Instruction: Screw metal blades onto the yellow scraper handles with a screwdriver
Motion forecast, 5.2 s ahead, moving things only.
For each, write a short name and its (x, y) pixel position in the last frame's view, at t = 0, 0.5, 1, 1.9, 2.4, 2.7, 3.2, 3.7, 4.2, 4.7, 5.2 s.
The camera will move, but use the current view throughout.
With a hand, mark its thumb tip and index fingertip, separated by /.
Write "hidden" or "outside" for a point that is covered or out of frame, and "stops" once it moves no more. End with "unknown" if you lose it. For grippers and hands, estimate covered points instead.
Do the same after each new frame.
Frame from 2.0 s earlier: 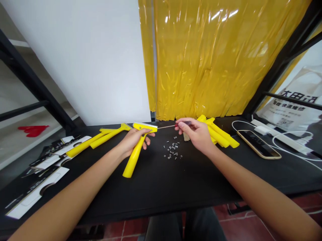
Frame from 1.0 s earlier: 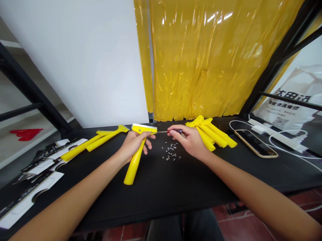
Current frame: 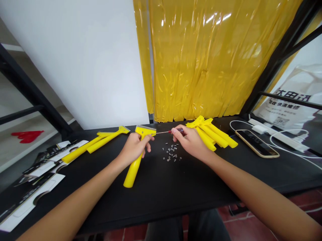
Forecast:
yellow scraper handle: (137, 159) (137, 162) (139, 160) (144, 166) (146, 172) (147, 172) (148, 171) stops
small screwdriver: (171, 131) (169, 136) (169, 139) (176, 137) stops
yellow clamp plate: (145, 132) (146, 136) (151, 141) (159, 143) (164, 149) stops
metal scraper blade: (146, 127) (148, 132) (152, 138) (160, 140) (165, 144) stops
left hand: (152, 136)/(154, 142) (152, 139)/(154, 145) (155, 143)/(157, 151) (162, 142)/(166, 158) (165, 146)/(170, 164) (165, 146)/(171, 163) (165, 146)/(171, 162) (166, 146)/(171, 162) (166, 146)/(171, 161) (166, 146)/(171, 159) (167, 150)/(172, 156)
right hand: (173, 130)/(173, 137) (171, 136)/(175, 139) (170, 142)/(173, 142) (176, 137)/(173, 133) (175, 135)/(172, 130) (174, 136)/(167, 135) (176, 131)/(167, 133) (177, 130)/(167, 130) (176, 130)/(171, 132) (177, 131)/(176, 129) (176, 130)/(171, 132)

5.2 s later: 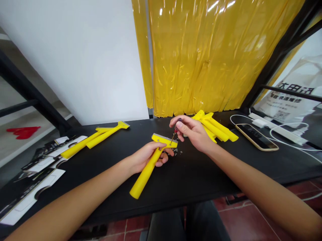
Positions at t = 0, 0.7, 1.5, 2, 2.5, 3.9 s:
small screwdriver: (175, 131) (171, 129) (173, 134) (171, 133) (168, 138) (167, 132)
yellow clamp plate: (165, 142) (167, 142) (170, 148) stops
metal scraper blade: (166, 138) (168, 138) (172, 144) (170, 142) hidden (171, 143)
left hand: (168, 144)/(172, 150) (170, 144)/(173, 147) (174, 150)/(175, 149) (172, 148)/(173, 150) stops
right hand: (177, 124)/(172, 126) (182, 122)/(174, 122) (173, 134)/(174, 126) (179, 124)/(171, 128) (173, 140)/(166, 147) (166, 124)/(161, 130)

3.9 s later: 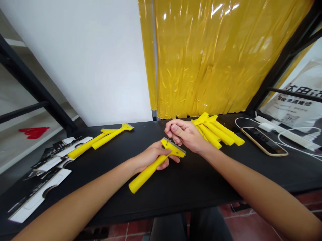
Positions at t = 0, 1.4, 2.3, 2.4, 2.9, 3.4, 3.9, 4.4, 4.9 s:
left hand: (174, 150)/(176, 147) (172, 145)/(173, 145) (174, 148)/(176, 144) (174, 148)/(177, 145) (173, 147)/(174, 144) (174, 147)/(176, 144) (170, 144)/(173, 146) (175, 146)/(175, 146) (174, 147)/(175, 147)
right hand: (171, 127)/(167, 132) (176, 119)/(170, 122) (178, 117)/(169, 124) (180, 117)/(173, 121) (178, 118)/(174, 122) (174, 122)/(172, 126) (175, 120)/(172, 125) (171, 126)/(168, 128) (176, 120)/(169, 128)

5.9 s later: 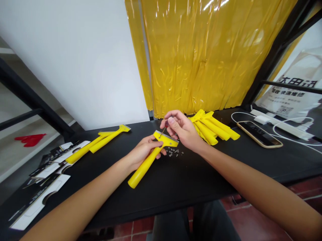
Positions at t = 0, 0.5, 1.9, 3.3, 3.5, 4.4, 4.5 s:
small screwdriver: (165, 128) (174, 123) (167, 128) stops
yellow clamp plate: (166, 140) (160, 136) (161, 137) (163, 140) stops
metal scraper blade: (167, 137) (162, 132) (162, 133) (164, 136) stops
left hand: (166, 142)/(166, 139) (161, 139)/(160, 137) stops
right hand: (171, 119)/(165, 118) (182, 108)/(175, 111) (170, 120)/(165, 124) (171, 117)/(167, 122) (170, 118)/(164, 122) (169, 118)/(167, 122) (167, 121)/(168, 120)

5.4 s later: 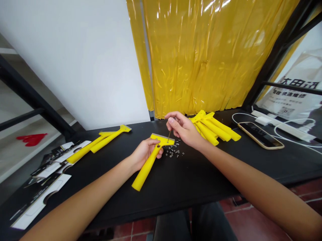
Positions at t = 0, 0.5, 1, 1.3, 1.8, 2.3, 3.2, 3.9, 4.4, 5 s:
yellow scraper handle: (150, 161) (150, 161) (150, 161) (151, 162) (150, 161) (151, 160) (148, 152) stops
yellow clamp plate: (163, 141) (162, 141) (162, 140) (162, 140) (162, 140) (163, 139) (169, 145) (166, 143) (165, 144) (175, 125)
metal scraper blade: (164, 137) (163, 137) (163, 136) (163, 136) (163, 136) (164, 135) (171, 143) (169, 142) (169, 143) (168, 144)
left hand: (161, 142)/(160, 140) (161, 142)/(160, 140) (161, 142)/(159, 140) (161, 142)/(159, 139) (161, 141)/(159, 139) (163, 141)/(161, 137) (164, 150)/(171, 145) (160, 149)/(164, 145) (160, 149)/(163, 147) (160, 149)/(166, 144)
right hand: (169, 119)/(165, 119) (174, 115)/(169, 116) (168, 122)/(168, 121) (166, 124)/(163, 122) (168, 121)/(168, 121) (166, 124)/(162, 123) (174, 157)/(164, 133) (170, 156)/(160, 132) (170, 156)/(159, 134) (178, 138)/(173, 116)

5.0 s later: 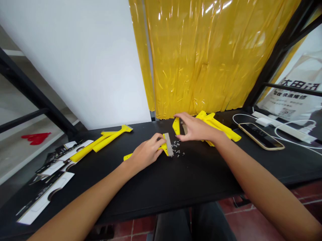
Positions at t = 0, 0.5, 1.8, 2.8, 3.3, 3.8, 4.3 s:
yellow scraper handle: (147, 151) (147, 151) (146, 151) (170, 128) (215, 126) stops
yellow clamp plate: (176, 126) (189, 130) hidden hidden hidden hidden hidden
metal scraper blade: (169, 145) (168, 144) (187, 131) stops
yellow scraper handle: (111, 137) (111, 137) (111, 137) (111, 137) (114, 138) (119, 141) (136, 145)
left hand: (161, 149)/(167, 144) (161, 148)/(167, 144) (160, 148)/(165, 145) (141, 123)/(142, 120) (125, 134)/(121, 135) (132, 138)/(128, 138) (148, 128)/(149, 130)
right hand: (178, 138)/(174, 117) (190, 138)/(185, 126) (190, 138)/(185, 126) (170, 131)/(169, 130) (208, 119)/(215, 120) unknown

